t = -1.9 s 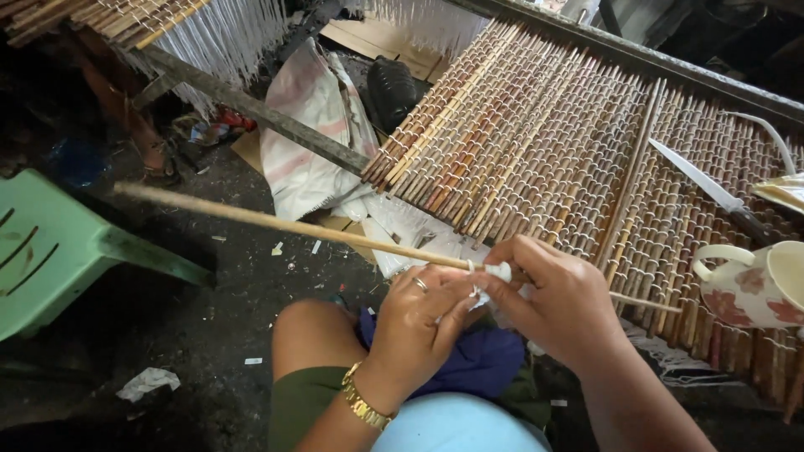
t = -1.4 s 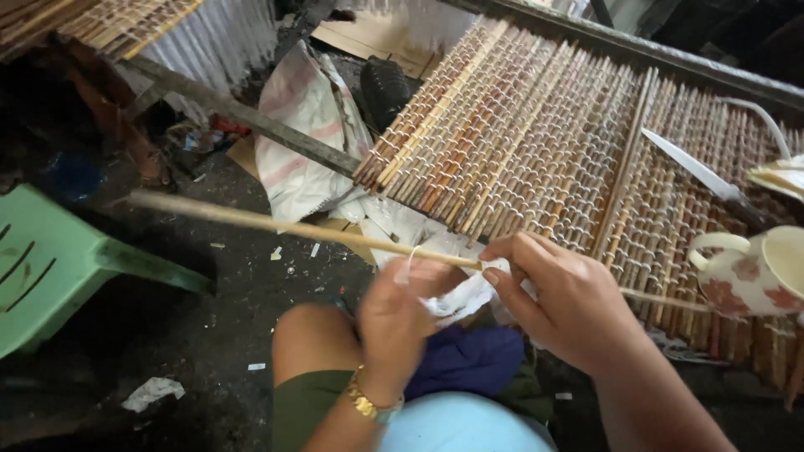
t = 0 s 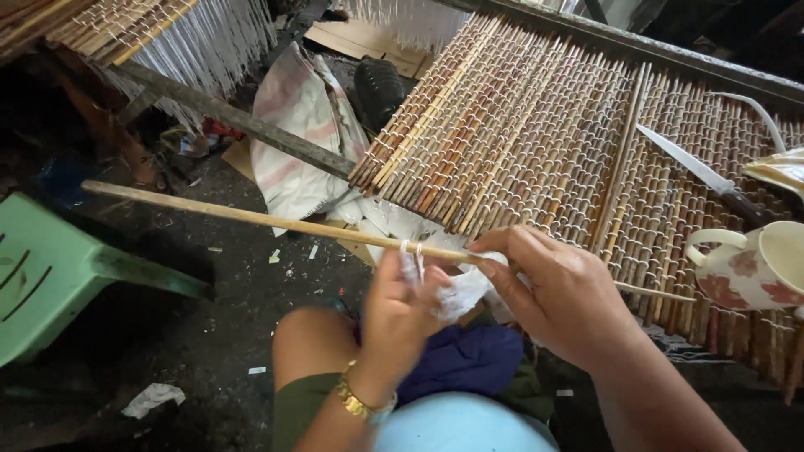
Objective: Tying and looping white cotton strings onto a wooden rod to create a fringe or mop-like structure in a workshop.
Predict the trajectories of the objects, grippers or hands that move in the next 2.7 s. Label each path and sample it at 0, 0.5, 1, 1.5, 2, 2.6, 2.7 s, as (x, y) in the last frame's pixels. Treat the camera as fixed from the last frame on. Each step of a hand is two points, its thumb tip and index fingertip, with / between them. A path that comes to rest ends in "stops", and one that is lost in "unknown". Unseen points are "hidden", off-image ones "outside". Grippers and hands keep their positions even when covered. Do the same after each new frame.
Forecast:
light wooden rod: (389, 244) (399, 244) (403, 249) (408, 247) (433, 233) (461, 192) (467, 151)
bundle of white cotton strings: (465, 286) (469, 291) (462, 292) (475, 292) (468, 279) (542, 272) (570, 254)
left hand: (436, 274)/(434, 255) (439, 274)/(444, 265) (424, 277)/(435, 276) (386, 263)/(401, 254) (289, 247)/(296, 242) (283, 238)/(315, 262) (307, 261)/(334, 283)
right hand: (486, 265)/(480, 251) (493, 267)/(483, 256) (483, 265)/(502, 264) (503, 264)/(506, 260) (511, 254)/(521, 245) (591, 222)/(599, 214) (635, 177)/(628, 196)

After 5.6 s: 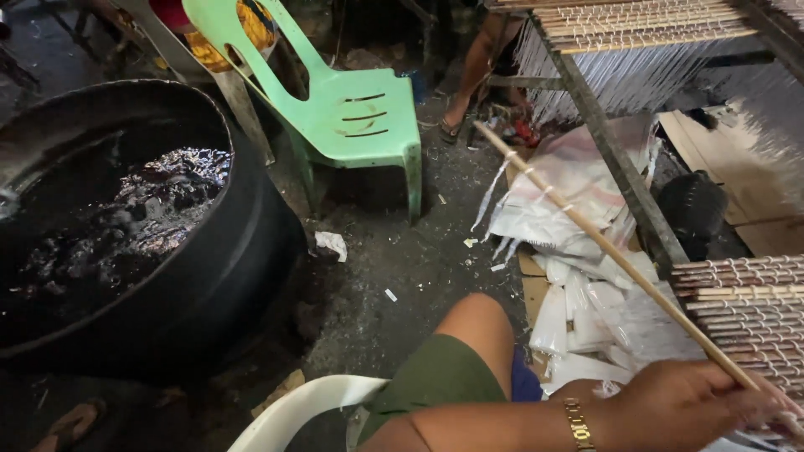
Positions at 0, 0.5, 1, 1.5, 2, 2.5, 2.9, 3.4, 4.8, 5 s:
light wooden rod: (634, 274) (659, 279) (681, 283) (649, 264) (640, 267) (632, 266) (627, 255) (643, 255) hidden hidden
left hand: (772, 406)/(787, 401) (745, 402)/(766, 383) outside outside outside (753, 447)/(750, 445) outside (727, 364)/(744, 367) (567, 320)/(569, 335) (761, 440)/(779, 449)

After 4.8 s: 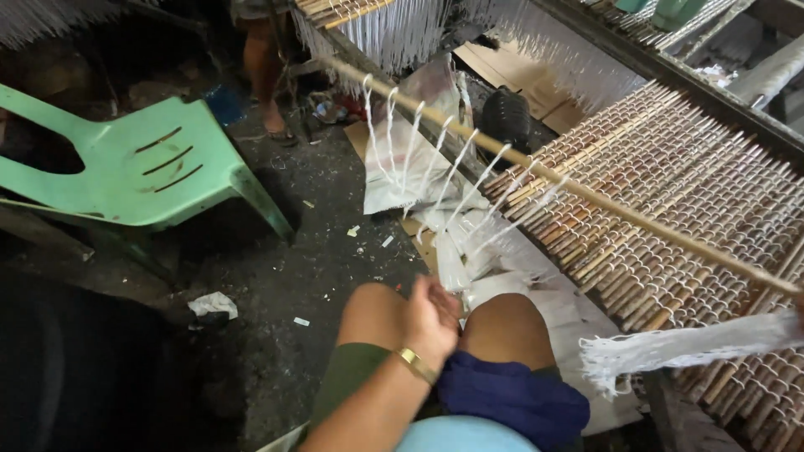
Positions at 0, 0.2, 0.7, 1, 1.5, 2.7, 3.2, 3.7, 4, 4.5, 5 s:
light wooden rod: hidden hidden (433, 212) (436, 203) (444, 199) (450, 176) (445, 179) (438, 179) (441, 171) (434, 174) (434, 184)
bundle of white cotton strings: hidden hidden (633, 351) (611, 341) (625, 348) (627, 338) (625, 337) (617, 332) (613, 332) (614, 332) (605, 332)
left hand: (432, 269)/(440, 281) (572, 299)/(588, 296) (621, 353)/(620, 344) (571, 297)/(583, 295) (617, 344)/(616, 339) (620, 345)/(608, 327) (596, 316)/(596, 321) (611, 328)/(619, 325) (583, 309)/(584, 296) (618, 332)/(600, 317) (568, 303)/(575, 294)

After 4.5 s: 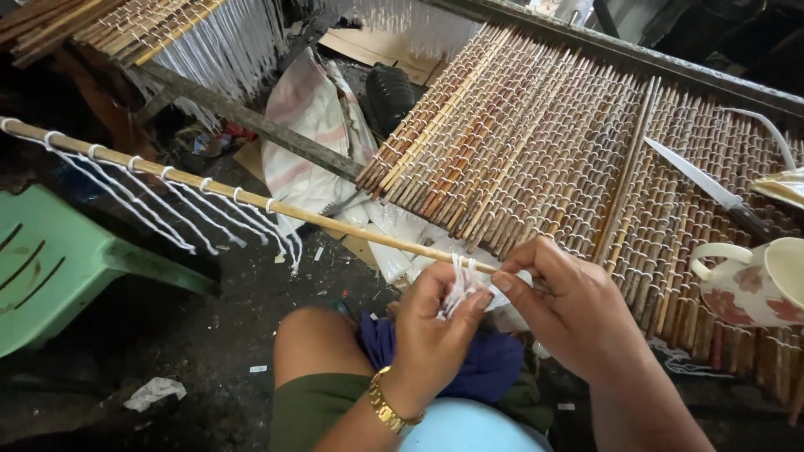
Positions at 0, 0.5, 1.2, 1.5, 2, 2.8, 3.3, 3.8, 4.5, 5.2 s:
light wooden rod: (266, 203) (273, 214) (268, 216) (252, 207) (323, 197) (277, 220) (272, 224) (272, 229) (273, 210) (274, 227)
left hand: (487, 295)/(470, 286) (439, 283)/(447, 271) (447, 280)/(441, 255) (406, 265)/(413, 291) (331, 243)/(339, 232) (505, 292)/(505, 273) (463, 287)/(450, 281) (468, 286)/(473, 280) (476, 290)/(493, 286) (458, 294)/(462, 289)
right hand: (501, 280)/(508, 277) (518, 280)/(522, 282) (521, 282)/(523, 284) (507, 280)/(509, 277) (546, 263)/(554, 263) (526, 271)/(517, 271) (524, 279)/(513, 276) (513, 281)/(508, 281) (493, 303)/(505, 270) (493, 290)/(468, 262)

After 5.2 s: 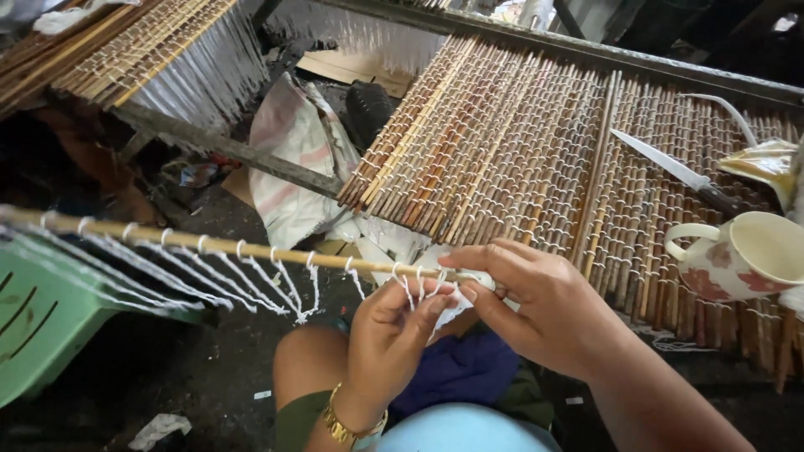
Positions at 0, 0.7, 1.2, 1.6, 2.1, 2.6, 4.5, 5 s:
light wooden rod: (251, 250) (236, 262) (153, 294) (211, 272) (201, 251) (192, 237) hidden (353, 63)
bundle of white cotton strings: (462, 291) (437, 316) (553, 255) (579, 240) stops
left hand: (438, 298)/(442, 292) (395, 284)/(415, 268) (173, 285)/(195, 283) (312, 274)/(334, 265) (412, 288)/(425, 290) (381, 288)/(400, 306) unknown
right hand: (469, 290)/(443, 265) (467, 291)/(446, 285) (626, 232)/(612, 219) (482, 283)/(472, 254) (488, 280)/(449, 262) (510, 248)/(471, 244) (441, 361)/(431, 365) (440, 353)/(431, 359)

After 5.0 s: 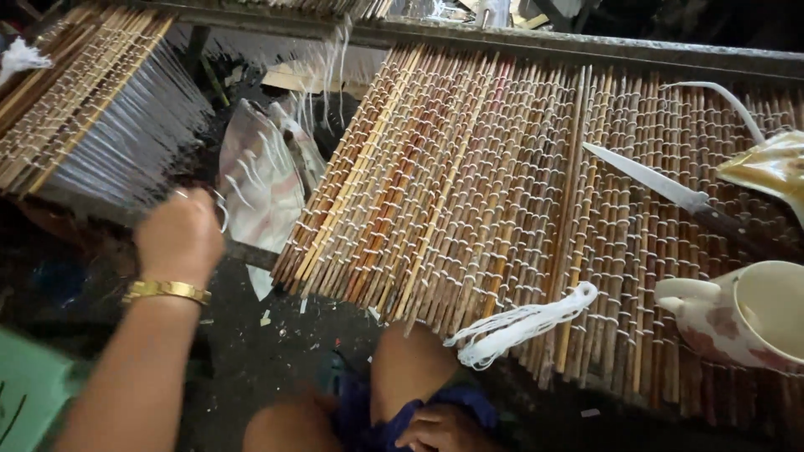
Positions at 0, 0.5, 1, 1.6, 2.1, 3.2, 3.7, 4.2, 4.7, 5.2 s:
light wooden rod: (270, 113) (326, 140) (331, 162) stops
bundle of white cotton strings: (525, 324) (525, 324) (525, 324) (515, 327) (396, 446) (178, 414) (172, 421) (161, 417) outside outside
dark wooden rod: hidden hidden hidden (564, 222) (564, 222) hidden (411, 375) (416, 407) outside outside
left hand: (192, 215)/(196, 218) (246, 237)/(252, 238) (285, 251)/(269, 219) (367, 434)/(378, 381) outside/(411, 427) (151, 388)/(142, 362) (150, 398)/(137, 372) (128, 406)/(118, 377) (319, 417)/(351, 429) outside/(313, 439)
right hand: (404, 441)/(399, 444) (414, 434)/(401, 447) (498, 381)/(477, 379) (586, 308)/(582, 302) (550, 331)/(558, 323) unknown

